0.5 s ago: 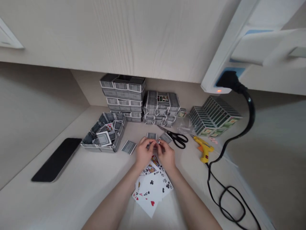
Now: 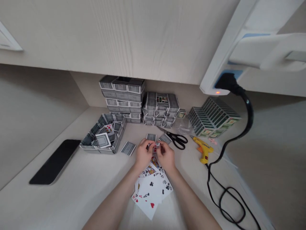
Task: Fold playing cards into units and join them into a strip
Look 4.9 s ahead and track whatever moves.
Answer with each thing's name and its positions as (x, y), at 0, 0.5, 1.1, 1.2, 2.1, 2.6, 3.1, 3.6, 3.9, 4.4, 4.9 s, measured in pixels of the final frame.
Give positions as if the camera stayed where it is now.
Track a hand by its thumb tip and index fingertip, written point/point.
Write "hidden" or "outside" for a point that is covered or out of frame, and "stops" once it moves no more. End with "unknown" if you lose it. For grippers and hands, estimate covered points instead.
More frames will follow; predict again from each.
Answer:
left hand: (153, 144)/(155, 144) (152, 144)/(154, 144) (152, 142)/(151, 139) (154, 143)/(152, 140) (155, 146)/(155, 142) (155, 148)/(156, 145) (153, 147)/(155, 144) (153, 146)/(154, 144) (154, 149)/(159, 144) (155, 145)/(154, 141) (151, 145)/(154, 143)

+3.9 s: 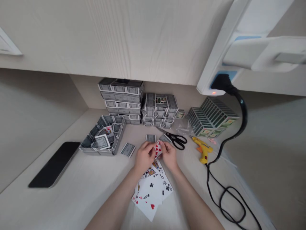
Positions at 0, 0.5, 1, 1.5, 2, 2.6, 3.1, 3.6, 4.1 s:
left hand: (153, 149)/(159, 145) (155, 146)/(153, 142) (150, 146)/(153, 144) (149, 144)/(152, 142) (151, 145)/(152, 143) (150, 147)/(156, 145) (154, 145)/(151, 139) (154, 146)/(155, 144) (151, 142)/(152, 145)
right hand: (161, 143)/(158, 145) (159, 144)/(160, 143) (159, 147)/(156, 148) (160, 147)/(157, 149) (155, 149)/(154, 146) (160, 143)/(157, 143) stops

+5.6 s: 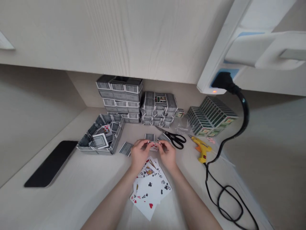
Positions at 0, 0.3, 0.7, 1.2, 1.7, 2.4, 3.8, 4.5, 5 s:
folded playing card unit with red hearts: (154, 146) (156, 146) (156, 147) (156, 146) (158, 145) (160, 147) (155, 142) (156, 145) (157, 146)
left hand: (152, 144)/(150, 142) (153, 146)/(154, 144) (153, 145)/(155, 145) (153, 144)/(152, 140) (159, 153)/(156, 137) (160, 155)/(158, 139) (154, 149)/(152, 138) (156, 153)/(153, 140) (155, 154)/(157, 151)

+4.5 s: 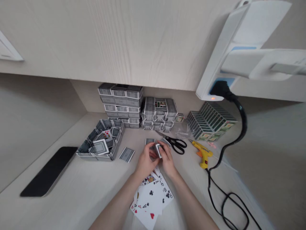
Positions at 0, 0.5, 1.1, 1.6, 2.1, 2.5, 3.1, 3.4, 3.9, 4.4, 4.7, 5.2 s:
left hand: (157, 159)/(154, 145) (156, 160)/(158, 157) (155, 161)/(156, 158) (158, 160)/(156, 149) (156, 159)/(159, 144) (155, 160)/(159, 145) (152, 147)/(154, 146) (158, 150)/(159, 150) (158, 154)/(153, 143) (155, 156)/(155, 143) (153, 156)/(155, 143) (152, 157)/(157, 144)
right hand: (161, 149)/(158, 143) (161, 148)/(159, 142) (159, 150)/(157, 143) (159, 150)/(158, 142) (159, 150)/(156, 144) (158, 152)/(157, 145) (155, 157)/(161, 142) (154, 159)/(160, 142) (160, 152)/(163, 140) (160, 148)/(159, 145) (160, 148)/(158, 146) (159, 150)/(160, 149)

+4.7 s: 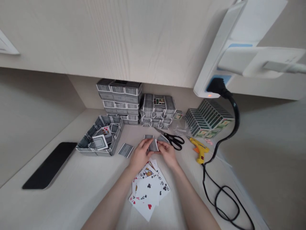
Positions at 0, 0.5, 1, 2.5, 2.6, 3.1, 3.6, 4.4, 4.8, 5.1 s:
folded playing card unit with red hearts: (153, 146) (153, 147) (154, 147) (153, 151) (151, 153) (151, 151) (147, 147) (142, 140) stops
ace of hearts card: (138, 195) (138, 195) (138, 195) (138, 195) (138, 195) (138, 195) (138, 195) (138, 195) (138, 195) (146, 194)
left hand: (151, 152)/(154, 139) (150, 153)/(155, 140) (150, 153)/(156, 141) (152, 146)/(151, 150) (151, 145)/(149, 152) (149, 143)/(148, 149) (142, 139)/(143, 146) (157, 153)/(157, 157) (152, 181)/(155, 159) (149, 177)/(150, 161)
right hand: (158, 144)/(156, 142) (157, 146)/(158, 145) (156, 146)/(158, 147) (153, 148)/(155, 149) (150, 151)/(154, 152) (155, 145)/(153, 151) (157, 144)/(154, 150) (156, 146)/(156, 151) (160, 144)/(159, 148) (158, 146)/(158, 149)

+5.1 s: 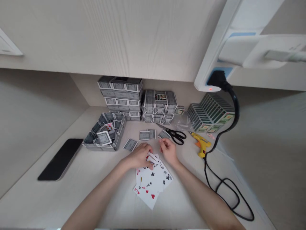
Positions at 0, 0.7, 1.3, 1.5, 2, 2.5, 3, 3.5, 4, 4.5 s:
ace of clubs card: (153, 174) (154, 166) (151, 146) (149, 143) (148, 141) (149, 140) (151, 143) (156, 146) stops
ace of hearts card: (149, 185) (154, 177) (154, 161) (153, 160) (154, 157) (157, 150) (158, 150) (163, 147) (161, 143) (149, 141)
left hand: (151, 170)/(152, 155) (151, 180)/(157, 158) (150, 150)/(149, 145) (148, 144)/(147, 143) (147, 142)/(145, 144) (148, 142)/(146, 145) (149, 143)/(148, 149) (154, 147)/(151, 147) (152, 144)/(151, 150) (151, 143)/(149, 141)
right hand: (160, 141)/(159, 144) (158, 142)/(158, 146) (157, 145)/(155, 145) (152, 168)/(152, 144) (153, 167)/(154, 144) (153, 158)/(159, 138) (158, 148)/(161, 140) (167, 139)/(159, 139) (158, 147)/(160, 142) (161, 142)/(159, 144)

